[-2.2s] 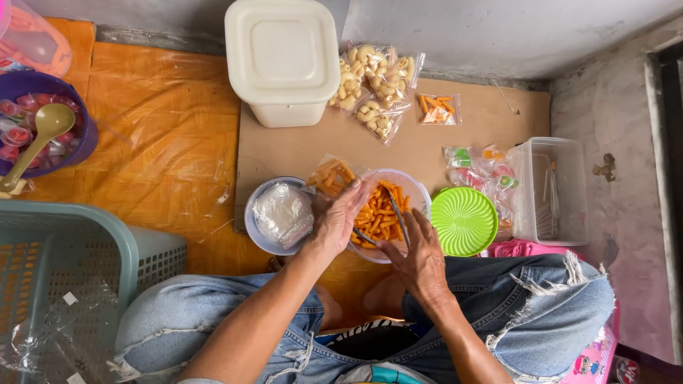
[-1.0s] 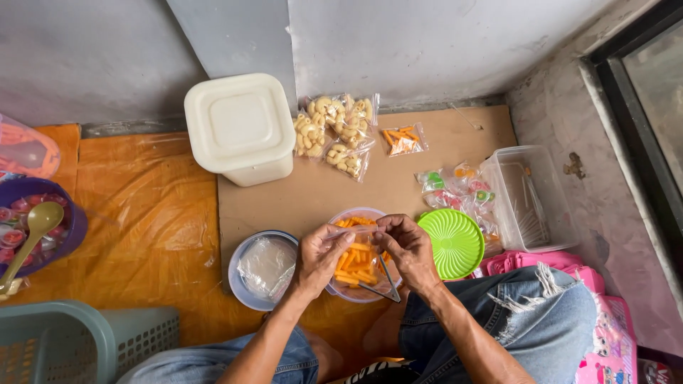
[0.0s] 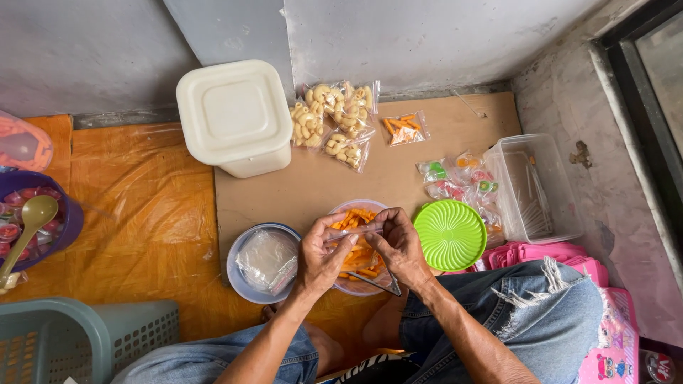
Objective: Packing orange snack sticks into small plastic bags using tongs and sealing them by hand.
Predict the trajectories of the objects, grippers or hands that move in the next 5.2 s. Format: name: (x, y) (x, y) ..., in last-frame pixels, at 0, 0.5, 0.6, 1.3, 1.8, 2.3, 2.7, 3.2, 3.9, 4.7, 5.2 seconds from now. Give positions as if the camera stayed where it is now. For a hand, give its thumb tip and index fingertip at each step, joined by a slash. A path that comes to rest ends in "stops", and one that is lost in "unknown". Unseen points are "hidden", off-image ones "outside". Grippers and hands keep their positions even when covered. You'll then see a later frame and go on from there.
left hand: (355, 237)/(346, 214) (355, 238)/(343, 214) (354, 237)/(342, 213) (353, 238)/(345, 221) (352, 237)/(344, 218) (347, 237)/(337, 211) (354, 243)/(346, 220) (348, 239)/(338, 217) (347, 237)/(339, 228) (354, 243)/(349, 225) (341, 234)/(338, 226)
right hand: (368, 235)/(376, 220) (365, 236)/(374, 223) (366, 236)/(374, 223) (357, 241)/(367, 226) (356, 244)/(367, 229) (364, 235)/(373, 226) (358, 241)/(368, 230) (372, 228)/(385, 223) (356, 244)/(362, 226) (358, 246)/(362, 235) (358, 246)/(365, 236)

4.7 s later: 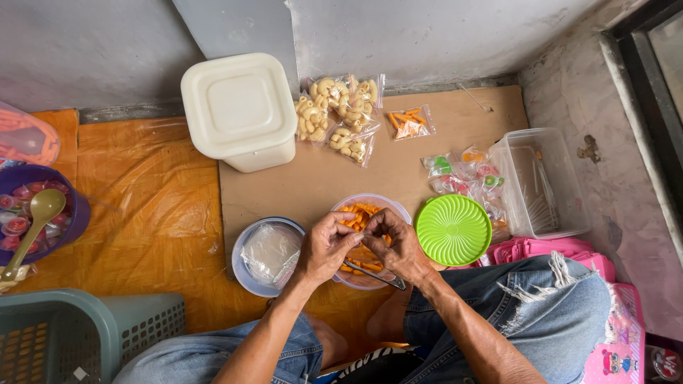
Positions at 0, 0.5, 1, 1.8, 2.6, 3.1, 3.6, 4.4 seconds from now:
small clear bag of orange snack sticks: (362, 245) (359, 241) (361, 247) (354, 235) (352, 244) (351, 237) (349, 250) (411, 155)
metal tongs with black tips: (380, 274) (380, 274) (380, 274) (380, 274) (380, 274) (380, 274) (380, 274) (365, 252)
left hand: (359, 236)/(354, 218) (347, 227)/(344, 219) (359, 234)/(356, 239) (351, 220)/(350, 227) (353, 233)/(342, 217) (332, 217)/(324, 211) (327, 214)/(325, 208) (293, 206)/(282, 202)
right hand: (364, 239)/(368, 228) (364, 239)/(371, 230) (363, 242)/(368, 230) (364, 226)/(365, 223) (365, 232)/(364, 237) (375, 222)/(369, 229) (364, 239)/(364, 231) (366, 280)/(383, 251)

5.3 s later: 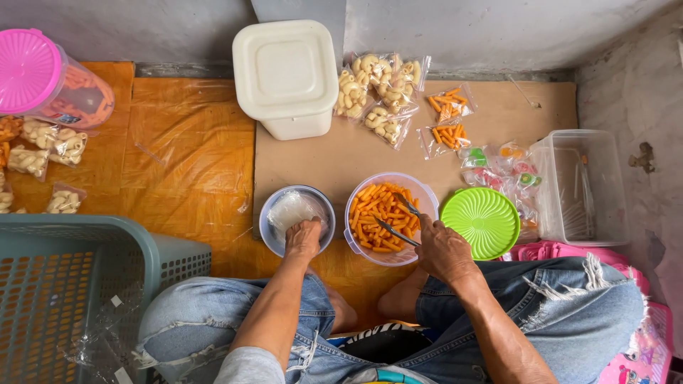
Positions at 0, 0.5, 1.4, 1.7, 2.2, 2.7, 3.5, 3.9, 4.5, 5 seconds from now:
metal tongs with black tips: (406, 222) (391, 221) (314, 240) (335, 222) (375, 218) (384, 219) (369, 209) (358, 215) (411, 216) (404, 214)
small clear zip bag: hidden (288, 213) (276, 168) (286, 167) (337, 189) (355, 171) (346, 175) (343, 190) (306, 174) (311, 178)
left hand: (314, 240)/(313, 230) (304, 230)/(303, 226) (263, 168)/(271, 165) (293, 176)/(286, 164) (339, 196)/(346, 191) (373, 201)/(381, 196) (364, 179)/(334, 153) (366, 188)/(350, 171) (311, 156)/(319, 164) (310, 157)/(322, 167)
right hand: (420, 249)/(423, 222) (409, 246)/(405, 231) (329, 262)/(329, 252) (355, 252)/(353, 236) (383, 242)/(385, 224) (374, 236)/(379, 217) (371, 236)/(378, 216) (364, 244)/(368, 227) (425, 239)/(426, 224) (418, 239)/(420, 230)

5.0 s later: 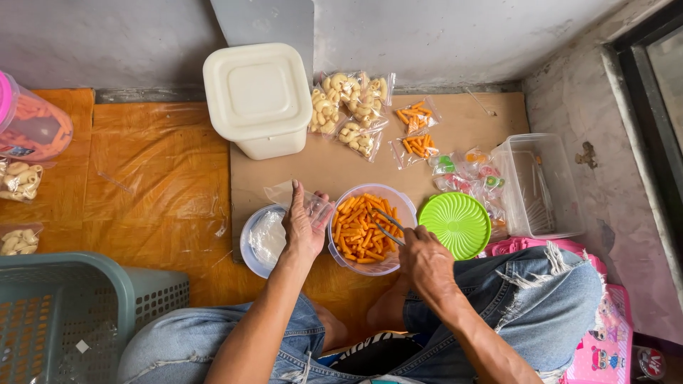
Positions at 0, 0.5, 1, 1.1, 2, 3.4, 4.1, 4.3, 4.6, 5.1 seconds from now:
metal tongs with black tips: (390, 227) (366, 239) (393, 224) (393, 216) (363, 231) (372, 243) (385, 237) (381, 237) (384, 239) (366, 228)
small clear zip bag: (297, 199) (309, 204) (299, 202) (304, 202) (312, 206) (314, 204) (305, 202) (306, 202) (304, 202) (313, 205)
left hand: (295, 179)/(306, 187) (309, 189)/(318, 190) (300, 184)/(307, 189) (306, 185)/(313, 191) (321, 195)/(327, 199) (311, 188)/(318, 192) (312, 188)/(315, 192) (314, 187)/(317, 193) (312, 187)/(316, 194) (317, 188)/(323, 195)
right hand: (404, 250)/(405, 241) (384, 268)/(387, 243) (410, 252)/(412, 233) (412, 240)/(415, 227) (378, 254)/(379, 232) (394, 263)/(390, 240) (405, 256)/(401, 240) (397, 252)/(397, 243) (402, 257)/(400, 245) (386, 252)/(385, 228)

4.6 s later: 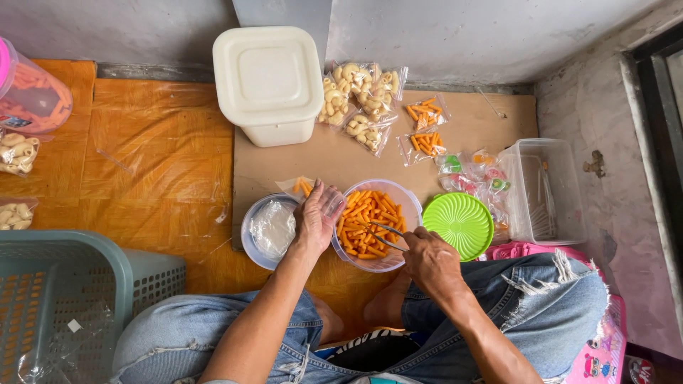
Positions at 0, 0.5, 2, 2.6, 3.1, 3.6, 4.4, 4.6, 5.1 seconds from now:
metal tongs with black tips: (390, 236) (377, 223) (375, 237) (387, 250) (381, 244) (397, 242) (393, 236) (383, 238) (399, 246)
left hand: (321, 179)/(324, 185) (326, 180)/(330, 187) (333, 187)/(333, 186) (323, 180)/(325, 189) stops
right hand: (407, 254)/(406, 242) (395, 249)/(396, 224) (395, 258)/(394, 237) (406, 267)/(403, 256) (394, 259)/(393, 246) (411, 263)/(416, 244) (402, 254)/(407, 237) (395, 255)/(395, 245) (412, 266)/(416, 248)

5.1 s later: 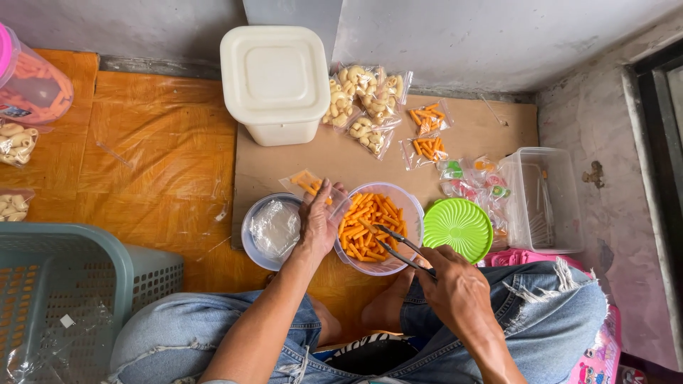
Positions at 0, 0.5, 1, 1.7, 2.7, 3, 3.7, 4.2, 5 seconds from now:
metal tongs with black tips: (403, 250) (376, 231) (380, 236) (381, 239) (375, 234) (397, 244) (378, 227) (377, 261) (395, 237)
small clear zip bag: (314, 189) (331, 188) (340, 193) (337, 193) (316, 194) stops
left hand: (327, 181)/(327, 182) (345, 191)/(339, 171) (320, 198)/(356, 173) (306, 192)/(352, 174) (317, 175)/(328, 181) (309, 174)/(321, 180) (331, 182)/(335, 182) (325, 180)/(329, 182) (325, 180)/(330, 183)
right hand: (416, 270)/(420, 252) (388, 263)/(397, 235) (388, 264)/(399, 237) (390, 263)/(401, 239) (398, 246)/(390, 241) (412, 270)/(412, 248) (391, 257)/(397, 228) (390, 275)/(392, 262) (410, 262)/(416, 237)

